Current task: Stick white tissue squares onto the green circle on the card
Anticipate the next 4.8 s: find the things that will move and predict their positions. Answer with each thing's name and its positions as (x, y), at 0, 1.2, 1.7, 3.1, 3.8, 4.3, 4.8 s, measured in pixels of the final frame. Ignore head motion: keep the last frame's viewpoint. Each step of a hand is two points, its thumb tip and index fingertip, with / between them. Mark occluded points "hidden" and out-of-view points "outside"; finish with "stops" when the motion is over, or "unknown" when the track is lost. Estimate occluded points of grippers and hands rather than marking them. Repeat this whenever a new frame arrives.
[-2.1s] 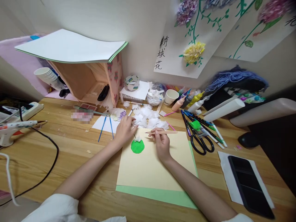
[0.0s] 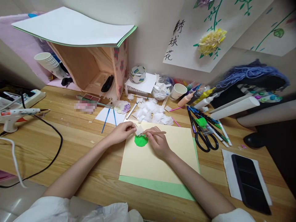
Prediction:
wooden pencil-shaped stick: (154, 133) (154, 132) (153, 133) (154, 134) (159, 133) (151, 143) (152, 138)
white tissue square: hidden hidden hidden hidden (140, 110) (131, 128) (139, 133)
left hand: (137, 129)/(136, 132) (138, 130)/(136, 132) (138, 131)/(137, 133) (139, 129)/(136, 132) (141, 111)/(140, 113) (130, 125)/(128, 126) (136, 133)/(135, 135)
right hand: (148, 133)/(143, 134) (149, 132)/(143, 134) (148, 134)/(142, 135) (148, 134)/(143, 134) (154, 132)/(147, 134) (144, 142)/(139, 141) (146, 138)/(141, 135)

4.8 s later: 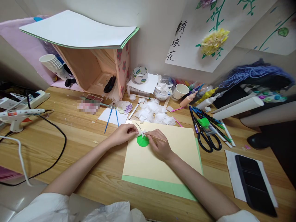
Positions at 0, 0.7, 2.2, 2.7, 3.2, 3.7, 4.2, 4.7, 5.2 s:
wooden pencil-shaped stick: (154, 138) (155, 137) (152, 142) (153, 139) (154, 136) (154, 135) (154, 135) (163, 133) (166, 128)
left hand: (139, 133)/(138, 135) (140, 137)/(138, 137) (139, 134)/(138, 135) (138, 133)/(138, 134) (139, 132)/(138, 133) (140, 132)/(138, 133) (140, 132)/(138, 133) (138, 128)/(136, 131) (142, 118)/(140, 119)
right hand: (149, 137)/(144, 135) (149, 137)/(144, 136) (146, 141)/(141, 138) (147, 139)/(143, 137) (148, 137)/(143, 136) (148, 135)/(144, 136) (148, 135)/(143, 136) (155, 132)/(150, 134) (163, 127)/(157, 129)

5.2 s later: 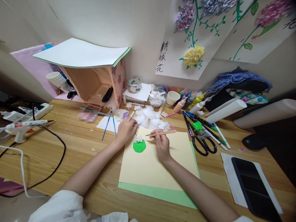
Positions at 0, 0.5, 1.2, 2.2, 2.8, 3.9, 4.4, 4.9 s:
wooden pencil-shaped stick: (160, 133) (160, 134) (167, 137) (160, 137) (168, 130) (160, 137) (165, 140) (159, 143)
white tissue square: (138, 121) (143, 142) (147, 138) (149, 132) (158, 128) (147, 136) (147, 145) (145, 142)
white tissue square: hidden hidden hidden (147, 132) (159, 100) hidden hidden hidden
left hand: (138, 124)/(136, 125) (141, 142)/(142, 142) (143, 137)/(144, 136) (146, 130)/(147, 130) (160, 100)/(157, 97) (143, 131)/(143, 141) (146, 141)/(144, 142) (146, 139)/(144, 140)
right hand: (156, 132)/(151, 134) (158, 133)/(154, 137) (160, 133)/(156, 130) (153, 133)/(155, 132) (160, 126)/(162, 127) (152, 138)/(152, 138) (167, 136)/(154, 134) (157, 138)/(152, 146)

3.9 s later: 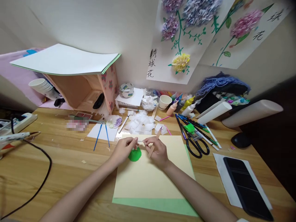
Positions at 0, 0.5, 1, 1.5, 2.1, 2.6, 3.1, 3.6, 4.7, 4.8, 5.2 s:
wooden pencil-shaped stick: (154, 144) (159, 147) (154, 150) (151, 150) (142, 139) (149, 146) (145, 143) (137, 138) (142, 144) (141, 144) (155, 139)
white tissue square: (141, 143) (142, 153) (140, 150) (135, 147) stops
left hand: (137, 138)/(137, 149) (140, 149)/(139, 150) (140, 146)/(138, 147) (127, 136)/(128, 143) (129, 136)/(130, 143) stops
right hand: (146, 145)/(146, 145) (161, 143)/(148, 141) (151, 145)/(146, 154) (148, 144)/(145, 152) (135, 135)/(138, 147) (147, 139)/(144, 150) (141, 136)/(140, 147) (128, 136)/(136, 145) (138, 140)/(139, 149) (137, 140)/(138, 148) (154, 132)/(149, 143)

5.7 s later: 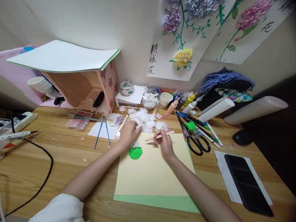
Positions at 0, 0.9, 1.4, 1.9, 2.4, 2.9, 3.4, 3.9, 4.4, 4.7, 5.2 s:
wooden pencil-shaped stick: (160, 136) (154, 142) (158, 146) (153, 148) (144, 135) (150, 149) (151, 145) stops
white tissue square: (139, 125) (139, 155) (139, 151) (138, 146) stops
left hand: (141, 127)/(138, 127) (138, 152)/(137, 153) (138, 148)/(137, 151) (136, 144)/(134, 146) (128, 139)/(128, 144) stops
right hand: (162, 129)/(155, 138) (153, 136)/(148, 144) (157, 140)/(151, 149) (150, 144)/(146, 151) (139, 130)/(141, 142) (148, 144)/(144, 152) (148, 139)/(145, 147) (148, 141)/(144, 149) (149, 139)/(146, 147) (148, 140)/(144, 147) (147, 141)/(144, 149)

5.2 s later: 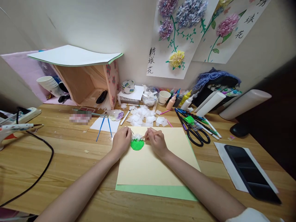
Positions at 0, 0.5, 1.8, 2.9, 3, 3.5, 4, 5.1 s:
wooden pencil-shaped stick: (151, 134) (158, 133) (157, 131) (153, 136) (155, 138) (149, 141) (150, 133) (149, 135)
white tissue square: hidden hidden (137, 130) (139, 139) (139, 138) stops
left hand: (130, 129)/(130, 136) (130, 130)/(131, 137) (133, 127)/(135, 127) (137, 144)/(140, 143) (137, 144)/(139, 143) (136, 142)/(138, 142) (133, 138)/(133, 141) (130, 135)/(132, 138)
right hand: (148, 129)/(146, 138) (158, 126)/(152, 135) (157, 126)/(151, 132) (151, 132)/(146, 139) (153, 133)/(147, 140) (145, 138)/(142, 144) (146, 129)/(144, 137) (145, 131)/(143, 139)

